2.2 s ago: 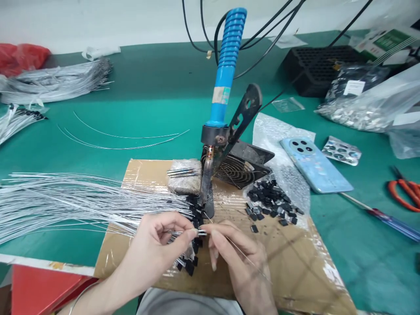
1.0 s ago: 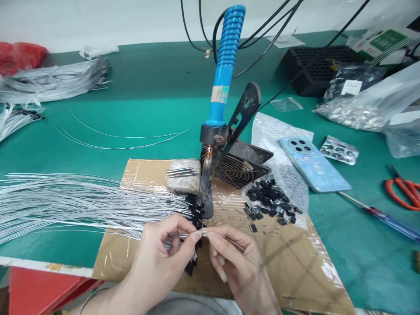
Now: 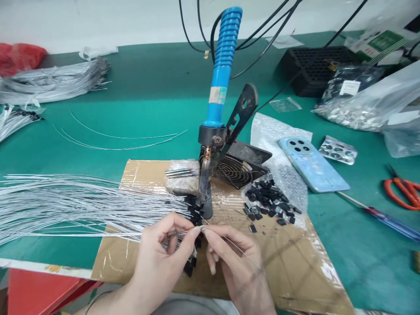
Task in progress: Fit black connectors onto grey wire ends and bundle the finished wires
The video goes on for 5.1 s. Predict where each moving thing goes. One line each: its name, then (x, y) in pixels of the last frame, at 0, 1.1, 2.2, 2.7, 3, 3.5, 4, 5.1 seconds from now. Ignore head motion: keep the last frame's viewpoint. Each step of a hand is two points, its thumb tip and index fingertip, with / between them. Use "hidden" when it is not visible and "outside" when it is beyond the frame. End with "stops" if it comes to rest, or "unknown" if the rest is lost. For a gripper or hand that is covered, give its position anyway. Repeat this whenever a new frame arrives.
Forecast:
pair of thin grey wires: (108, 234) (109, 234) (112, 232) (113, 230) (114, 227) (116, 223) (116, 221) (111, 213)
silver solder wire: (235, 247) (235, 250) (277, 246) (244, 259) (252, 248) (248, 246) (250, 247) (245, 247)
small black connector: hidden hidden (253, 223) (227, 228) (207, 226) (205, 225) (205, 224) (203, 209)
left hand: (199, 227)/(196, 241) (196, 227)/(197, 241) (193, 225)/(196, 232) (195, 225)/(196, 234) (200, 226)/(200, 237) (202, 225)/(201, 236) (201, 222)/(200, 233) (197, 207)/(197, 214)
right hand: (207, 233)/(202, 233) (210, 233)/(202, 233) (258, 230)/(257, 228) (226, 226)/(228, 228) (211, 219)/(211, 226) (208, 218)/(208, 226) (235, 219)/(213, 215) (221, 218)/(228, 240)

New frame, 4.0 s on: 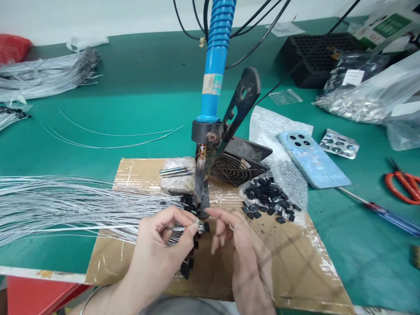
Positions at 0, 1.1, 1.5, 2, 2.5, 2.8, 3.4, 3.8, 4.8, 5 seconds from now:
pair of thin grey wires: (105, 227) (100, 219) (100, 218) (100, 217) (98, 218) (97, 219) (97, 218) (95, 218) stops
silver solder wire: (248, 249) (243, 250) (241, 247) (241, 249) (241, 248) (240, 247) (238, 246) (236, 246) stops
small black connector: (201, 227) (200, 210) stops
left hand: (197, 224)/(196, 236) (192, 208)/(192, 216) (192, 205)/(193, 212) (191, 205)/(191, 212) (191, 205)/(191, 213) (191, 206)/(191, 213) (190, 207)/(190, 214) (190, 207)/(192, 216) stops
right hand: (233, 220)/(210, 215) (218, 220)/(225, 243) (215, 221)/(224, 240) (216, 220)/(224, 241) (216, 219)/(222, 238) (215, 221)/(221, 237) (214, 221)/(221, 238) (212, 220)/(220, 237) (209, 224)/(217, 237) (210, 224)/(219, 238)

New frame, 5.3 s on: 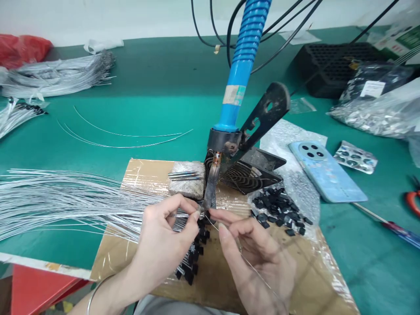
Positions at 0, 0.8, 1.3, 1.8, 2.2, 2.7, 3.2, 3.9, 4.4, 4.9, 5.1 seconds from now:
pair of thin grey wires: (105, 216) (104, 217) (104, 217) (102, 217) (104, 217) (104, 216) (104, 216) (93, 215) hidden hidden hidden
pair of thin grey wires: (121, 147) (121, 147) (121, 147) (121, 147) (121, 147) (121, 147) (121, 147) (121, 147) (115, 148) (119, 151) (94, 143)
silver solder wire: (242, 255) (240, 255) (240, 256) (240, 255) (240, 256) (240, 255) (240, 255) (292, 262) (302, 259) (309, 260) (290, 263)
small black connector: (206, 214) (206, 214) (206, 215) (206, 216) (206, 216) (206, 214) (205, 214) (195, 217) hidden hidden hidden
left hand: (198, 212)/(198, 221) (197, 214)/(197, 223) (197, 214)/(198, 223) (198, 215)/(199, 224) (198, 215)/(197, 223) (199, 212)/(198, 220) (199, 212)/(197, 220) (185, 217)/(186, 224) (158, 157)/(162, 148) (146, 134)/(149, 133) (117, 136)/(118, 141)
right hand: (218, 231)/(225, 245) (217, 231)/(223, 244) (217, 230)/(222, 244) (215, 230)/(220, 242) (215, 228)/(220, 241) (216, 228)/(220, 241) (216, 227)/(220, 240) (271, 225)/(275, 236) (278, 227)/(281, 231) (281, 224)/(288, 232) unknown

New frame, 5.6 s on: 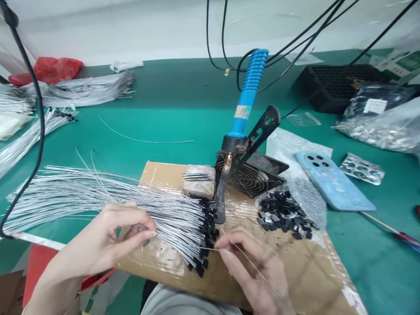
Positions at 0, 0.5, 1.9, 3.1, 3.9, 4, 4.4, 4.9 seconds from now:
pair of thin grey wires: (128, 220) (128, 214) (140, 203) (137, 215) (137, 216) (137, 216) (137, 218) (137, 220)
silver solder wire: (249, 262) (244, 270) (261, 273) (252, 257) stops
left hand: (152, 228)/(152, 240) (186, 236)/(184, 248) (207, 241)/(205, 252) (209, 235)/(204, 247) (208, 235)/(205, 247) (207, 234)/(205, 247) (207, 232)/(208, 246) (209, 231)/(208, 244)
right hand: (221, 247)/(221, 253) (208, 244)/(212, 263) (226, 247)/(221, 256) (222, 242)/(215, 245) (224, 240)/(215, 245) (224, 240)/(215, 243) (223, 236)/(215, 240) (223, 235)/(215, 242)

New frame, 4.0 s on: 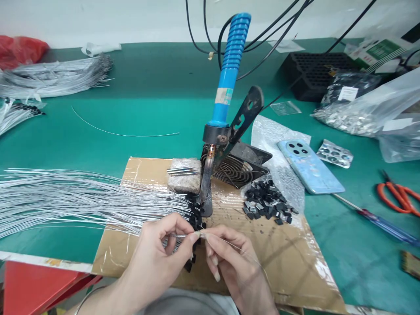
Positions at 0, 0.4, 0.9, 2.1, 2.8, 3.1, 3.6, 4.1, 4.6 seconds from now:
pair of thin grey wires: (108, 224) (108, 227) (108, 229) (108, 229) (105, 230) (104, 232) (105, 231) stops
silver solder wire: (236, 248) (235, 250) (234, 248) (236, 244) (235, 249) (234, 249) (237, 245) (237, 244) (247, 246)
left hand: (193, 231)/(191, 244) (192, 229)/(194, 243) (195, 228)/(194, 241) (194, 229)/(193, 244) (192, 227)/(195, 237) (192, 226)/(193, 238) (193, 229)/(193, 242) (195, 228)/(194, 241) (193, 224)/(191, 231)
right hand: (209, 237)/(201, 239) (208, 232)/(201, 237) (208, 232)/(201, 238) (209, 233)/(205, 242) (209, 231)/(202, 234) (209, 231)/(201, 231) (209, 231)/(205, 238) (210, 231)/(203, 236) (249, 224)/(218, 226)

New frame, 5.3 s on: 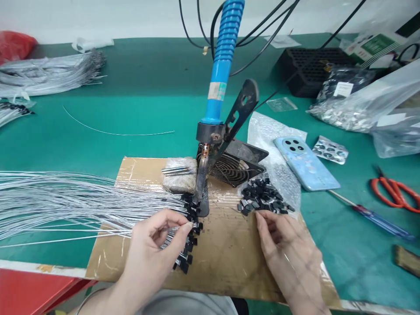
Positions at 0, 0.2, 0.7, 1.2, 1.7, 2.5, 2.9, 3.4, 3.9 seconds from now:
pair of thin grey wires: (98, 233) (98, 232) (100, 231) (101, 228) (101, 226) (101, 218) stops
silver solder wire: (279, 249) (281, 247) (240, 249) (239, 250) (242, 249) (236, 249) (238, 241) stops
small black connector: (257, 212) (260, 217) (201, 226) (199, 225) (200, 223) (201, 209) (201, 205) stops
left hand: (188, 225)/(188, 232) (189, 225)/(189, 231) (193, 227)/(193, 234) (195, 226)/(193, 234) (196, 222)/(194, 230) (195, 207)/(192, 215) (194, 203)/(193, 209) stops
right hand: (260, 217)/(258, 217) (260, 216)/(259, 215) (205, 221)/(201, 223) (203, 221)/(198, 221) (226, 218)/(205, 209) (212, 225)/(218, 238) (214, 217)/(221, 232) stops

